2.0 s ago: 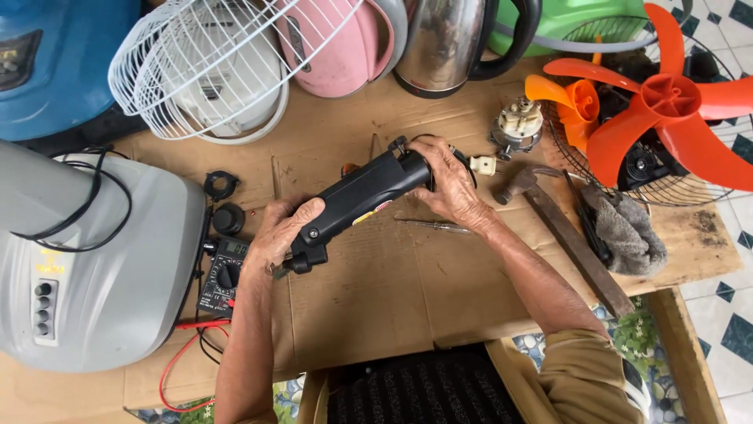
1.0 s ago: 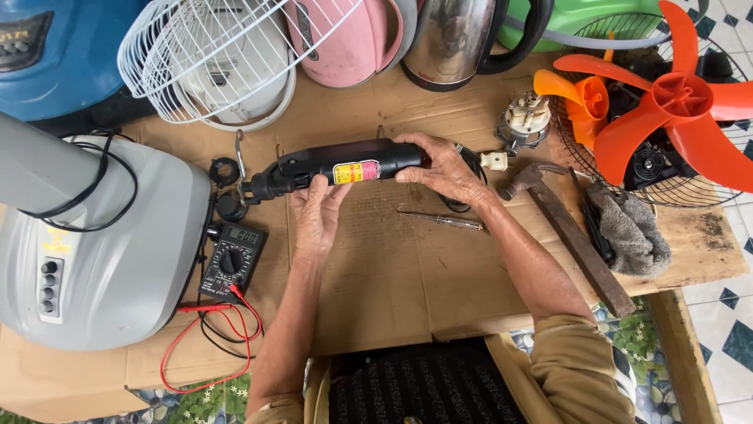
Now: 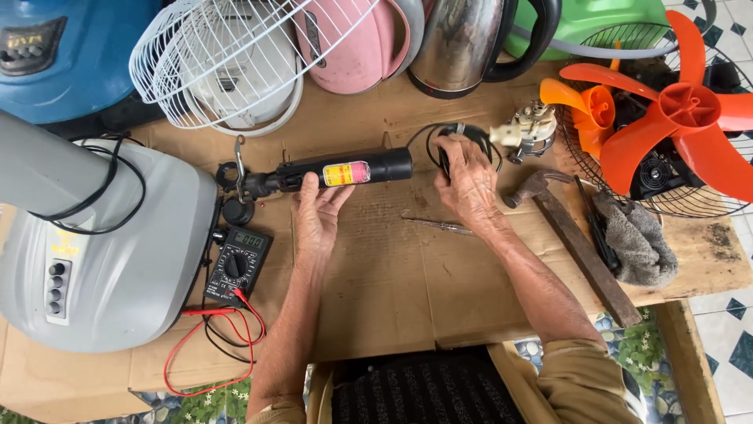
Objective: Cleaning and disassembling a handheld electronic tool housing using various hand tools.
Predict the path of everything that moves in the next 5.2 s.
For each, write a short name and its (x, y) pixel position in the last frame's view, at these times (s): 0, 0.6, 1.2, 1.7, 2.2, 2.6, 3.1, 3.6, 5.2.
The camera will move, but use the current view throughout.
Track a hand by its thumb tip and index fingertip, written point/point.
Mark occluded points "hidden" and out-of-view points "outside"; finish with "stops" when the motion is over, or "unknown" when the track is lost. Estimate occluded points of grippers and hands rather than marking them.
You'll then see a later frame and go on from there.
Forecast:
black plastic housing with yellow-pink label: (333, 172) (328, 137) (328, 136) (340, 148) (363, 168) (387, 196) (411, 199) (385, 194) (386, 189)
coiled black power cord with white plug: (465, 141) (438, 116) (430, 106) (428, 114) (461, 108) (529, 149) (501, 225) stops
black-handled paintbrush: hidden hidden hidden hidden hidden (532, 132) (543, 272) stops
left hand: (312, 171)/(307, 177) (316, 116)/(308, 126) (317, 118)/(306, 130) (333, 153)/(330, 155) (346, 181)/(353, 171) (385, 219)/(377, 198) (404, 197)/(408, 207) (385, 188)/(389, 196) (387, 190)/(387, 184)
right hand: (439, 173)/(434, 141) (420, 150)/(410, 118) (414, 136)/(404, 101) (416, 158)/(402, 130) (415, 164)/(426, 117) (462, 210)/(481, 167) (675, 126)/(693, 104) (656, 109)/(702, 100) unknown

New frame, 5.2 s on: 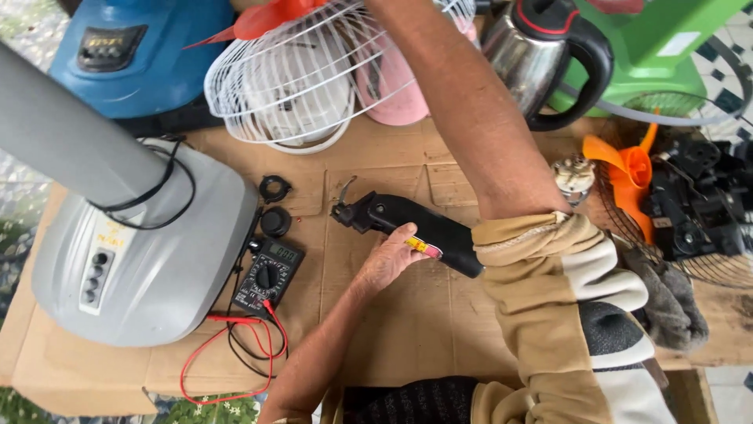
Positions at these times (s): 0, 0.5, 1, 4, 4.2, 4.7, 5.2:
black plastic housing with yellow-pink label: (412, 228) (416, 227) (422, 231) (413, 228) (405, 221) (687, 151) outside
coiled black power cord with white plug: (533, 287) (533, 287) (533, 287) (533, 287) (533, 287) (558, 280) (702, 138)
grey plastic fan guard ring: (659, 117) (659, 117) (659, 117) (289, 29) (311, 20) stops
left hand: (414, 230)/(413, 223) (406, 227)/(406, 235) (408, 228)/(411, 229) (411, 231)/(415, 229) (417, 230)/(433, 227) (441, 252)/(443, 215) (442, 249)/(447, 232)

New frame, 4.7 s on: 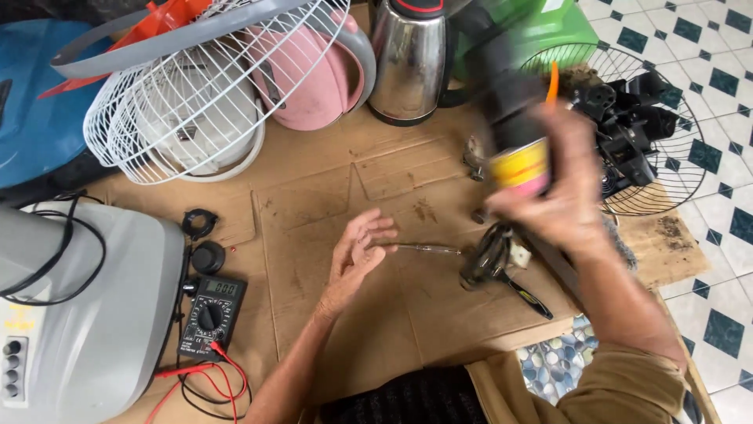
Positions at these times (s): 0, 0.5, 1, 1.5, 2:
black plastic housing with yellow-pink label: (512, 124) (730, 72) (598, 107) (580, 119) (580, 119)
coiled black power cord with white plug: (488, 253) (597, 84) (570, 122) stops
left hand: (381, 250)/(377, 211) (383, 246)/(386, 227) (376, 239)/(380, 225) (377, 232)/(380, 220) (383, 250)/(390, 239)
right hand: (479, 205)/(536, 109) (712, 29)/(734, 40) (595, 145)/(621, 95) (546, 70)/(555, 46) (461, 35)/outside

